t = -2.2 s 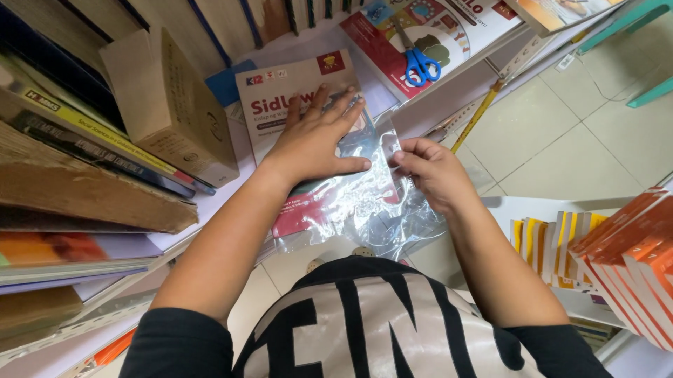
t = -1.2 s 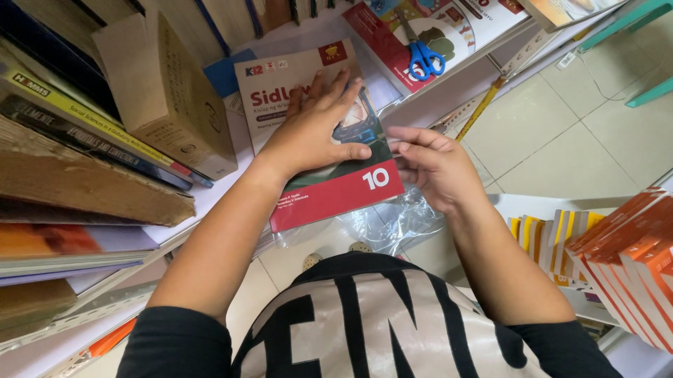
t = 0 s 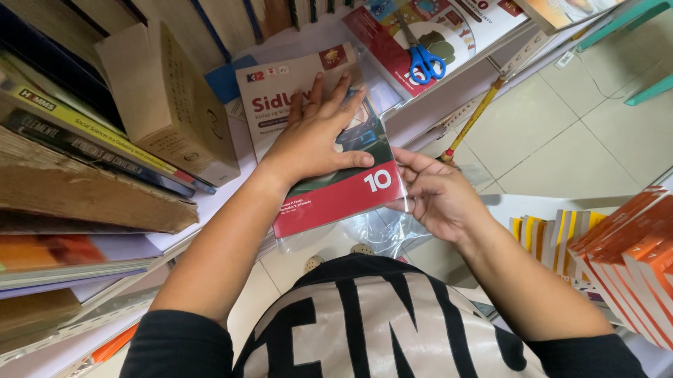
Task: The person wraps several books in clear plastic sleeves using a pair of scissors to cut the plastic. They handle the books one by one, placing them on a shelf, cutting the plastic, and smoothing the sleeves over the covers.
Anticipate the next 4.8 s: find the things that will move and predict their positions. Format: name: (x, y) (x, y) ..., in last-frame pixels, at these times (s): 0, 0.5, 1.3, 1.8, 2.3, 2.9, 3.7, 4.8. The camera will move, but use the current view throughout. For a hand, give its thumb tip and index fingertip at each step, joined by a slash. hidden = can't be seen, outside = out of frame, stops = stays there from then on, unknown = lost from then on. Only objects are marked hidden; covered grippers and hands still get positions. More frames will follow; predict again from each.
left hand: (372, 170)/(362, 89) (363, 136)/(344, 70) (342, 111)/(333, 26) (346, 108)/(301, 29) (337, 83)/(290, 23) (338, 80)/(297, 26) (340, 84)/(302, 29) (350, 97)/(340, 44)
right hand: (409, 187)/(383, 151) (374, 119)/(380, 113) (369, 117)/(373, 105) (375, 96)/(382, 90) (372, 78)/(371, 84) (381, 64)/(377, 65) (370, 56)/(369, 51) (360, 60)/(362, 54)

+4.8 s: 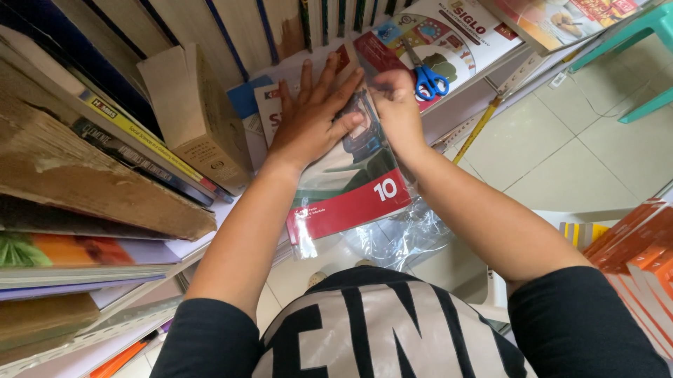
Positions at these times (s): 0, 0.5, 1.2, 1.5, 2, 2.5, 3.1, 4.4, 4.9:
left hand: (364, 118)/(355, 70) (365, 120)/(364, 77) (371, 105)/(382, 92) (369, 111)/(374, 108) (365, 115)/(370, 114) (367, 109)/(369, 111) (369, 109)/(378, 110) (356, 99)/(363, 95) (354, 83)/(358, 80)
right hand: (372, 85)/(374, 79) (364, 114)/(356, 112) (373, 116)/(389, 92) (378, 125)/(390, 106) (408, 217)/(413, 193) (409, 204)/(420, 204) (412, 210)/(428, 199) (395, 182)/(390, 183) (397, 195)/(392, 205)

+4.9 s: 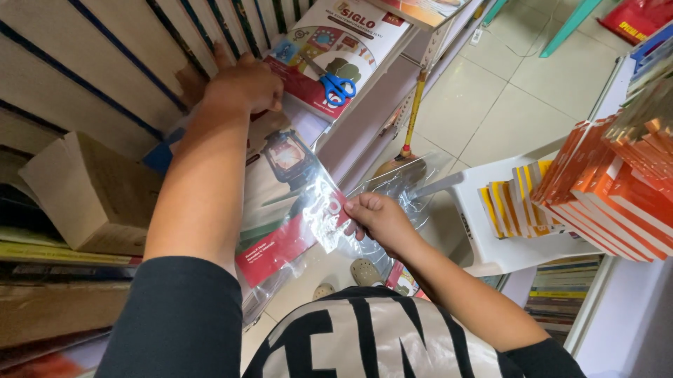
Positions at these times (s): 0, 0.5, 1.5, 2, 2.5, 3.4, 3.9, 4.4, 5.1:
Sidlaw 10 textbook: (263, 184) (256, 183) (256, 184) (253, 182) (254, 188) stops
left hand: (273, 110)/(277, 106) (273, 109)/(269, 101) (270, 94)/(243, 69) (265, 89)/(241, 72) (289, 110)/(281, 100) (310, 159)/(298, 143) (307, 164)/(303, 157) (309, 172)/(298, 164) (297, 154)/(291, 152)
right hand: (348, 206)/(347, 217) (352, 218)/(352, 229) (358, 219)/(350, 221) (327, 202)/(316, 209) (324, 204)/(316, 212) (341, 213)/(345, 222) (332, 181)/(321, 173) (316, 173)/(308, 170) (316, 170)/(298, 153)

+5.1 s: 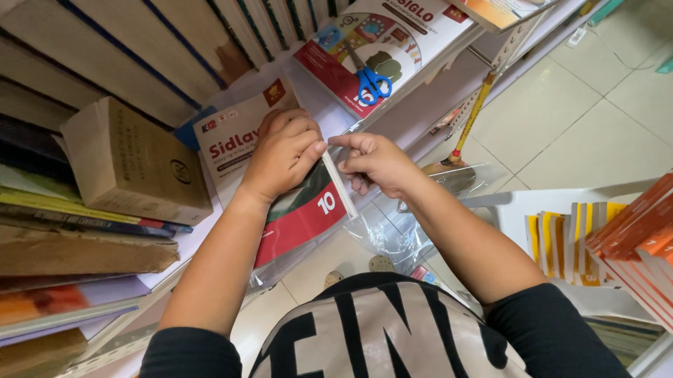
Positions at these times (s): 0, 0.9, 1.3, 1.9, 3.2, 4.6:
left hand: (324, 148)/(319, 144) (322, 148)/(317, 145) (324, 149)/(318, 148) (334, 152)/(323, 148) (331, 152)/(327, 146) (311, 105)/(314, 83)
right hand: (343, 165)/(330, 144) (342, 179)/(322, 151) (349, 220)/(331, 177) (367, 192)/(352, 181) (327, 155)/(300, 107) (337, 179)/(334, 193)

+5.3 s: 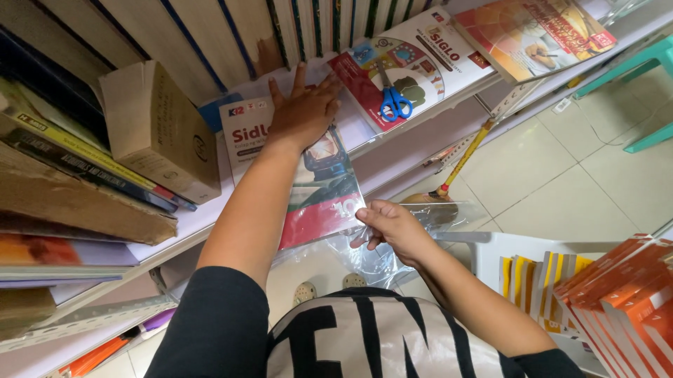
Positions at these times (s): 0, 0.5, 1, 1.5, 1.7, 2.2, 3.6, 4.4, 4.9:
left hand: (335, 103)/(340, 82) (335, 103)/(337, 80) (328, 93)/(324, 77) (333, 170)/(325, 128) (327, 224)/(306, 178) (331, 269)/(330, 222) (244, 265)/(269, 235) (263, 231)/(270, 199) (320, 196)/(308, 147)
right hand: (362, 210)/(357, 220) (361, 218)/(361, 229) (370, 215)/(370, 225) (367, 213)/(365, 221) (366, 208)/(365, 218) (373, 205)/(372, 213) (379, 207)/(375, 199) (369, 212)/(367, 205) (371, 215)/(369, 203)

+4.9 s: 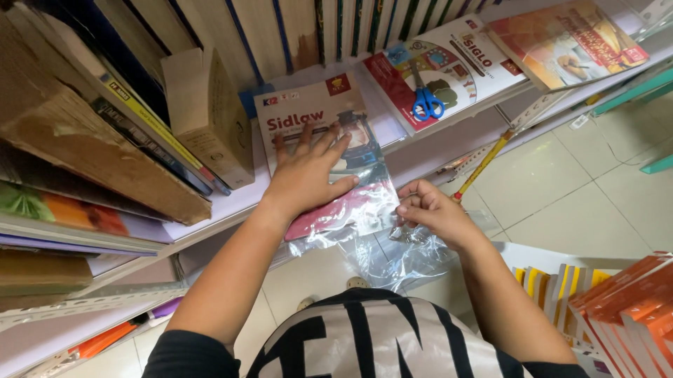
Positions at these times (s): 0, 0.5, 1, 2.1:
Sidlaw 10 textbook: (326, 154) (328, 155) (354, 132) (367, 140)
clear plastic sleeve: (335, 176) (338, 176) (364, 153) (363, 164)
left hand: (355, 184)/(346, 136) (356, 185)/(347, 137) (309, 160)/(285, 125) (296, 241)/(302, 159)
right hand: (402, 207)/(399, 196) (376, 146)/(365, 159) (381, 139)/(379, 135) (405, 81)/(384, 76)

